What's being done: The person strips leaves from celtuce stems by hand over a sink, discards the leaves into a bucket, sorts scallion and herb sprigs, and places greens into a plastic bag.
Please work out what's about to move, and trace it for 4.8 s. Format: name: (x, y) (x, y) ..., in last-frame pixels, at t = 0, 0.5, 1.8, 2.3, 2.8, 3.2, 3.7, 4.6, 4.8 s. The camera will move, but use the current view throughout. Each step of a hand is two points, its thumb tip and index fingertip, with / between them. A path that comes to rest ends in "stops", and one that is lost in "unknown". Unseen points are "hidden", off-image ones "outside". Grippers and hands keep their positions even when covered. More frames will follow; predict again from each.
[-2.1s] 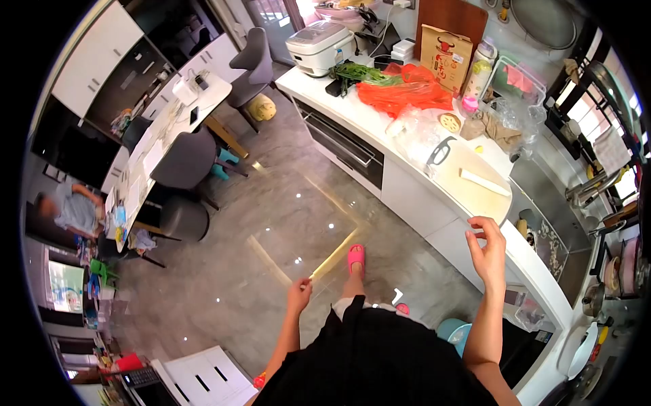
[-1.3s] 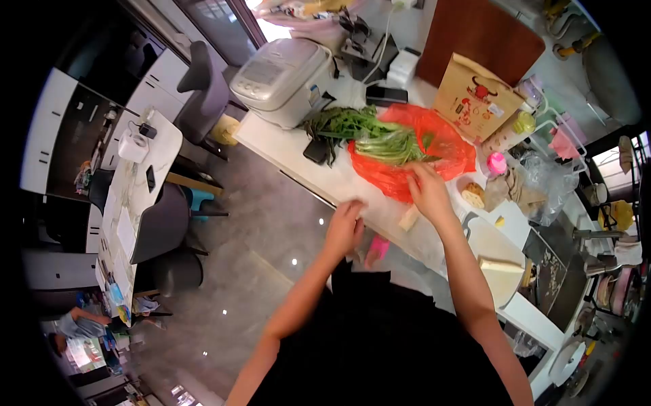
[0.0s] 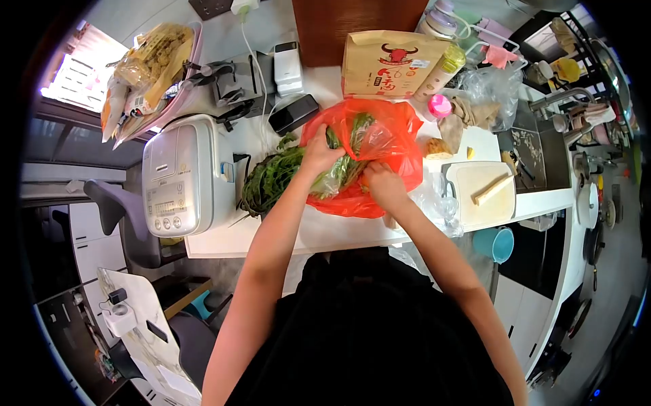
red plastic bag: (371, 154) (371, 156) (379, 165) (381, 165) (379, 163) (379, 163) (379, 163) (370, 167) (371, 164)
carrot: hidden (381, 180) (456, 163) (463, 157) (492, 204) (447, 204) (438, 203) stops
bunch of scallions and herbs: (289, 175) (289, 175) (289, 175) (300, 174) (314, 159) (316, 159) (316, 139) (299, 197) (314, 208)
left hand: (345, 148)/(328, 121) (347, 151)/(329, 126) (333, 160)/(337, 153) (331, 164)/(330, 163) (335, 158)/(328, 147) (339, 169)/(333, 157) (336, 143)/(330, 134) (322, 204)/(311, 188) (334, 210)/(326, 193)
right hand: (368, 179)/(363, 170) (378, 184)/(378, 163) (472, 173)/(484, 157) (491, 171)/(498, 154) (521, 215)/(513, 207) (469, 217)/(458, 212) (459, 201)/(462, 191) (392, 102)/(397, 81) (394, 98)/(397, 94)

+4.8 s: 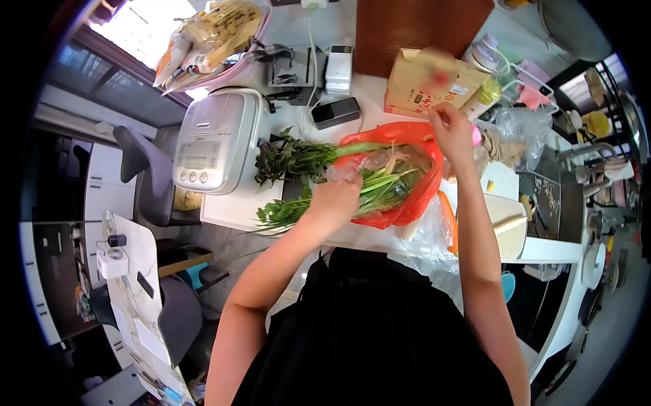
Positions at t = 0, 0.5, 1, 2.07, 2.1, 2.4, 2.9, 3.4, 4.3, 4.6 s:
red plastic bag: (397, 171) (396, 176) (385, 162) stops
celtuce stem: (346, 150) (346, 150) (357, 153) (466, 96) (463, 101) (460, 127) (466, 180) (463, 186) (497, 297) (518, 300)
bunch of celtuce leaves: hidden hidden hidden hidden hidden hidden hidden hidden (569, 297) (578, 307)
bunch of scallions and herbs: (336, 198) (373, 160) (373, 173) (374, 189) (372, 194) stops
left hand: (354, 202)/(351, 184) (409, 151)/(401, 142) (390, 187)/(374, 169) (370, 188)/(366, 174) (367, 184)/(365, 174) (437, 186)/(437, 152) (463, 233)/(469, 220) (468, 241)/(465, 216) (481, 342)/(486, 327) (504, 336)/(503, 325)
right hand: (430, 113)/(434, 111) (406, 136)/(404, 130) (337, 154)/(332, 144) (551, 84)/(558, 68) (556, 86)/(561, 71) (551, 107)/(547, 95) (555, 163)/(549, 154) (533, 166)/(532, 162) (568, 295)/(564, 290) (581, 299)/(574, 299)

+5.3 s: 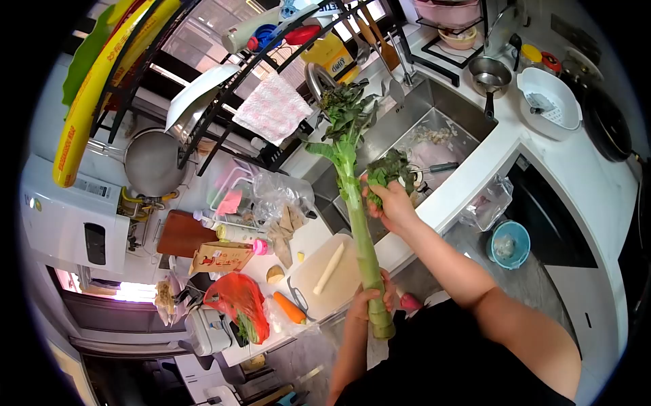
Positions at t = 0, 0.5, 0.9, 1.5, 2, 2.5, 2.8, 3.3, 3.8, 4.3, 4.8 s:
celtuce stem: (363, 244) (367, 228) (352, 232) (359, 234) (363, 236) (362, 244) (368, 250) (365, 244) (344, 225) (348, 227) (348, 228)
bunch of celtuce leaves: (390, 175) (404, 149) (375, 165) (396, 142) (399, 150) (378, 144) (358, 145) (356, 144) (375, 158) (387, 155) (391, 131)
left hand: (377, 292)/(387, 279) (368, 264)/(373, 256) (350, 281)/(372, 274) (366, 279)/(369, 270) (370, 276)/(371, 268) (352, 297)/(375, 288) (351, 301)/(377, 294) (355, 294)/(379, 286) (344, 264)/(360, 255) (352, 270)/(364, 259) (355, 268)/(346, 259)
right hand: (372, 183)/(365, 184) (374, 152)/(370, 158) (357, 175)/(353, 174) (360, 148)/(372, 162) (379, 148)/(373, 164) (365, 144)/(350, 159) (362, 151)/(353, 158) (367, 151)/(358, 158) (360, 164)/(355, 172) (361, 156)/(359, 162) (358, 139)/(366, 141)

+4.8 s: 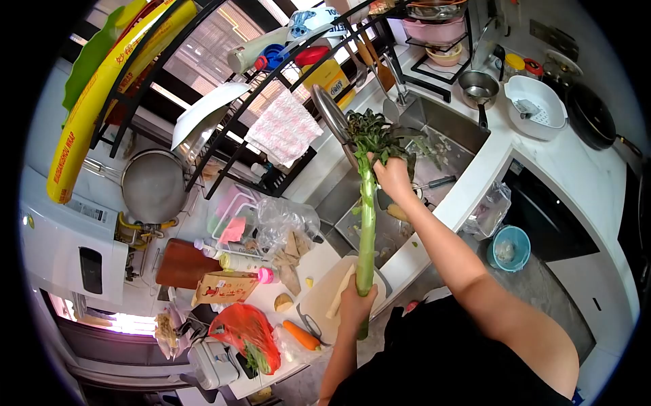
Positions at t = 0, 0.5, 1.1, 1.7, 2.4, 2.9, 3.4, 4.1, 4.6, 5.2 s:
celtuce stem: (366, 246) (369, 251) (370, 256) (373, 260) (352, 246) (372, 254) (370, 258) (359, 259) (361, 266) (365, 266)
bunch of celtuce leaves: (402, 147) (390, 166) (400, 163) (383, 148) (386, 170) (403, 157) (395, 162) (398, 150) (401, 145) (391, 142)
left hand: (376, 286)/(365, 277) (379, 295)/(376, 285) (379, 306)/(385, 294) (355, 305)/(380, 300) (371, 306)/(376, 286) (370, 309)/(369, 292) (367, 321)/(377, 297) (360, 303)/(368, 292) (352, 313)/(379, 305) (359, 308)/(383, 297)
right hand: (371, 157)/(378, 159) (374, 166)/(373, 167) (374, 167)/(374, 171) (379, 147)/(364, 163) (356, 182)/(354, 185) (378, 153)/(372, 162) (371, 158)/(363, 165) (369, 161)/(364, 163) (373, 160)/(365, 167) (364, 172)/(364, 167)

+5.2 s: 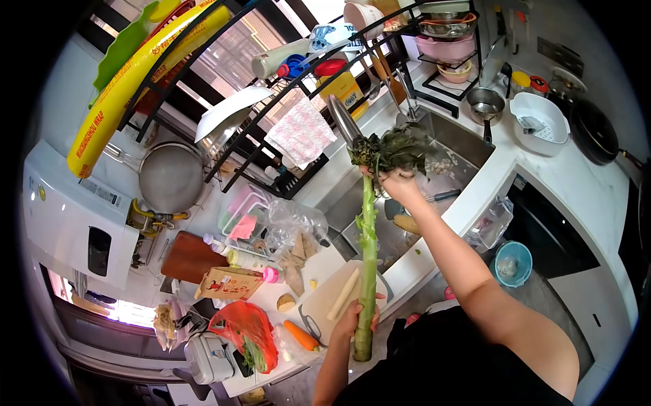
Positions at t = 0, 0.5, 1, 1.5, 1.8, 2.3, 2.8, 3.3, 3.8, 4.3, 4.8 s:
celtuce stem: (368, 264) (368, 279) (365, 245) (369, 226) (362, 230) (364, 228) (365, 240) (360, 241) (346, 255) (339, 252) (340, 263)
bunch of celtuce leaves: (399, 150) (384, 183) (419, 146) (446, 156) (412, 136) (415, 138) (390, 169) (408, 137) (388, 148) (380, 159) (385, 141)
left hand: (361, 304)/(384, 297) (358, 299)/(388, 296) (355, 293)/(364, 278) (360, 290)/(350, 273) (344, 292)/(331, 277) (357, 288)/(343, 274) (357, 289)/(344, 276) (357, 298)/(350, 283) (334, 307)/(334, 293) (335, 310)/(348, 299) (335, 309)/(348, 300)
right hand: (373, 176)/(373, 172) (376, 179)/(377, 165) (390, 155)/(391, 143) (425, 151)/(428, 141) (398, 155)/(389, 138) (399, 157)/(400, 149) (386, 160)/(387, 149) (385, 160)/(385, 157) (395, 176)/(391, 168) (369, 165)/(358, 161) (368, 147)/(366, 143)

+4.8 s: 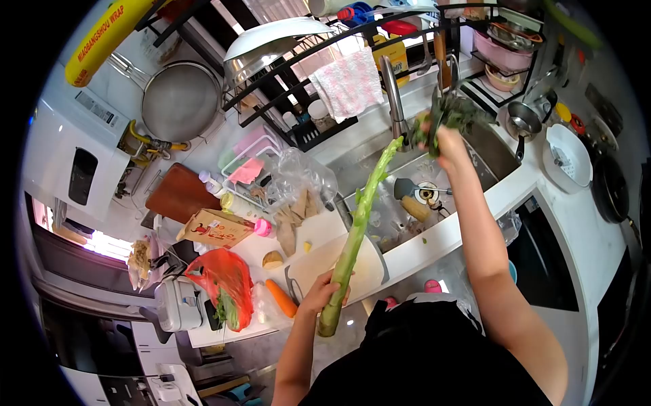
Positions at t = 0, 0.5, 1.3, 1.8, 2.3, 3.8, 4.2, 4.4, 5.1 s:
celtuce stem: (355, 235) (364, 216) (363, 217) (369, 199) (374, 185) (393, 207) (386, 208) (382, 216) (382, 222)
bunch of celtuce leaves: (442, 122) (404, 180) (489, 265) (499, 266) (504, 267) hidden hidden hidden hidden
left hand: (340, 286)/(353, 277) (352, 264)/(339, 247) (348, 259)/(340, 244) unknown
right hand: (424, 122)/(420, 116) (389, 194)/(380, 178) (482, 282)/(486, 281) unknown

